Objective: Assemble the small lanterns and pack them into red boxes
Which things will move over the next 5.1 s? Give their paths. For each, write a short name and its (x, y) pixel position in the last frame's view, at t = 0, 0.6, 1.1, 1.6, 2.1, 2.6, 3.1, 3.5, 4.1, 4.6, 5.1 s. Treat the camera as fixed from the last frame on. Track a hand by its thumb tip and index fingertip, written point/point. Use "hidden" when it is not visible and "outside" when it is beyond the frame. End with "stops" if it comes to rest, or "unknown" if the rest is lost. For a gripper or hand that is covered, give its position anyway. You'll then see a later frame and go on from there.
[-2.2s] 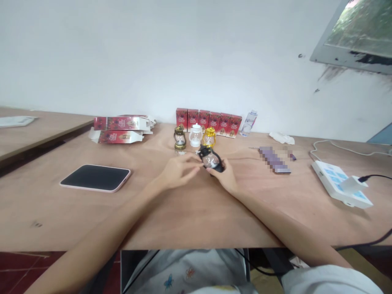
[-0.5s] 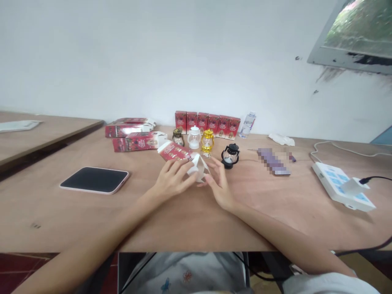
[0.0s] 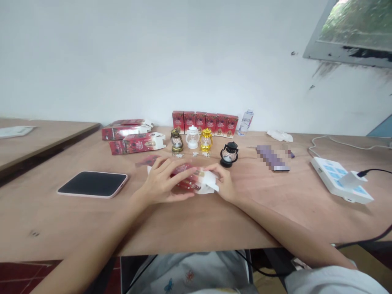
red lantern box: (186, 177) (177, 176) (178, 175) (177, 177) (175, 178) (173, 179) (180, 177) (181, 177) (182, 178) stops
left hand: (193, 190)/(197, 170) (189, 181)/(200, 170) (190, 180)/(198, 172) (195, 184)/(195, 176) (193, 182)/(195, 176) (196, 185)/(199, 177) (191, 182)/(197, 168) (190, 182)/(196, 169) (191, 183)/(197, 169) (192, 183)/(195, 168) (195, 187)/(198, 173)
right hand: (208, 176)/(204, 172) (209, 177)/(206, 180) (202, 180)/(201, 165) (207, 173)/(207, 168) (211, 171)/(204, 170) (200, 184)/(201, 175) (201, 179)/(207, 173) (200, 182)/(204, 174) (202, 183)/(201, 177) (201, 185)/(200, 175) (198, 190)/(198, 171)

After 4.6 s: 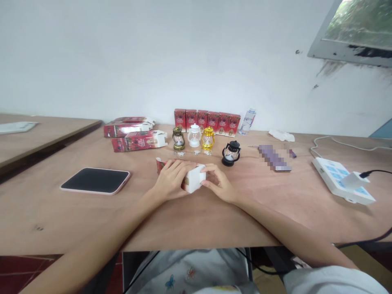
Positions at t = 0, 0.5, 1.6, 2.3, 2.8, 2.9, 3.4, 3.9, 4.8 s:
black mini lantern: (231, 154) (231, 154) (231, 154) (231, 152) (234, 147) (244, 141) (194, 145) (202, 145) (201, 161)
red lantern box: (185, 176) (186, 178) (184, 170) (187, 174) (196, 174) (198, 174) (197, 179) (200, 176) (200, 177)
left hand: (194, 181)/(197, 166) (196, 185)/(200, 171) (178, 157)/(167, 140) (184, 169)/(182, 150) (195, 177)/(179, 155) (197, 179)/(182, 156) (199, 181)/(182, 155) (199, 182)/(183, 159) (199, 182)/(184, 153)
right hand: (203, 183)/(202, 174) (200, 188)/(200, 169) (200, 190)/(188, 191) (226, 155)/(241, 142) (231, 149)/(242, 140) (241, 143)/(252, 132) (191, 142)/(196, 130) (197, 152)/(205, 124) (195, 163)/(201, 159)

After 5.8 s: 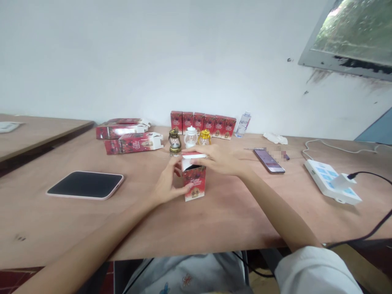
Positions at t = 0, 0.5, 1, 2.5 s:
red lantern box: (195, 180) (194, 179) (194, 179) (220, 158)
left hand: (192, 183)/(186, 157) (192, 181)/(180, 152) (191, 181)/(182, 153) (196, 192)/(197, 176)
right hand: (192, 160)/(180, 151) (188, 160)/(176, 153) (188, 162)/(176, 152) (208, 146)/(203, 139)

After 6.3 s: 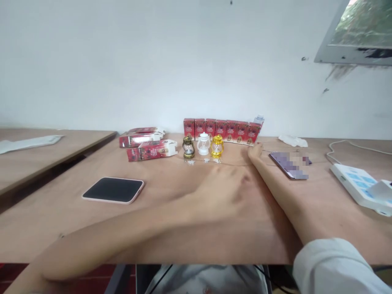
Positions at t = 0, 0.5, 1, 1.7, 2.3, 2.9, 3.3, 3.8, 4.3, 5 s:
gold mini lantern: (217, 147) (217, 147) (220, 147) (230, 143) (213, 175) (208, 174) (209, 175) (211, 176) (212, 177) (213, 181)
small silver button batteries: (217, 162) (217, 162) (217, 162) (217, 162) (217, 159) (217, 169) (217, 176) stops
left hand: (235, 197)/(242, 185) (169, 155)/(162, 140) (175, 158)/(173, 148) (201, 172)/(211, 162) (205, 176)/(208, 164) (204, 177)/(206, 164) (204, 177)/(207, 164) (204, 176)/(209, 164) (206, 179)/(210, 166) (209, 182)/(213, 169)
right hand: (251, 143)/(253, 140) (228, 158)/(226, 158) (219, 152)/(223, 146) (230, 146)/(227, 150) (219, 161)/(218, 156) (217, 165)/(211, 160) (224, 179)/(215, 169) (224, 177)/(218, 177) (225, 178)/(220, 180) (218, 185)/(211, 185)

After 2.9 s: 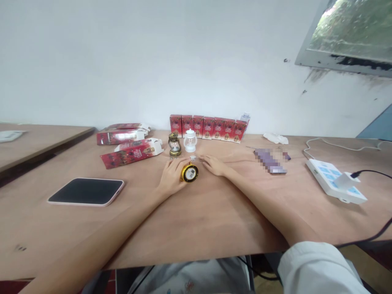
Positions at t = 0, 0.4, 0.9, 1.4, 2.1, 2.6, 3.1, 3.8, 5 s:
gold mini lantern: (189, 172) (190, 173) (192, 174) (192, 175) (194, 178) (193, 176) (193, 176) (194, 175) (190, 172)
left hand: (189, 175)/(191, 162) (189, 175)/(192, 162) (190, 175)/(194, 162) (192, 177)/(195, 164) (194, 180)/(199, 167) (193, 178)/(197, 165) (193, 177)/(197, 164) (193, 178)/(198, 165) (193, 176)/(195, 162)
right hand: (203, 163)/(197, 158) (209, 176)/(201, 167) (209, 175)/(204, 174) (210, 176)/(205, 178) (203, 183)/(194, 183) (212, 169)/(208, 166) (206, 175)/(206, 172) (207, 172)/(205, 171) (202, 211)/(199, 205)

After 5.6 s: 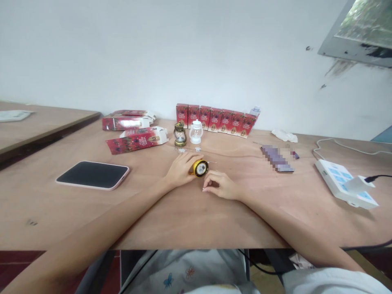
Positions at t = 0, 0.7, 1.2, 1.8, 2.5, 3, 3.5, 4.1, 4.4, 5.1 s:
gold mini lantern: (200, 168) (202, 170) (193, 159) (198, 164) (200, 166) (203, 171) (203, 170) (193, 158) (194, 159) (196, 163)
left hand: (200, 171)/(204, 157) (204, 174)/(205, 161) (197, 165)/(195, 153) (200, 168)/(199, 153) (201, 171)/(202, 158) (205, 175)/(206, 163) (205, 173)/(206, 162) (198, 163)/(194, 151) (198, 164)/(194, 152) (198, 168)/(198, 156)
right hand: (203, 189)/(205, 188) (214, 173)/(209, 170) (211, 168)/(207, 165) (208, 169)/(206, 167) (214, 169)/(212, 170) (211, 176)/(205, 179) (209, 173)/(209, 172) (207, 171)/(205, 166) (205, 176)/(204, 177) (213, 168)/(207, 164)

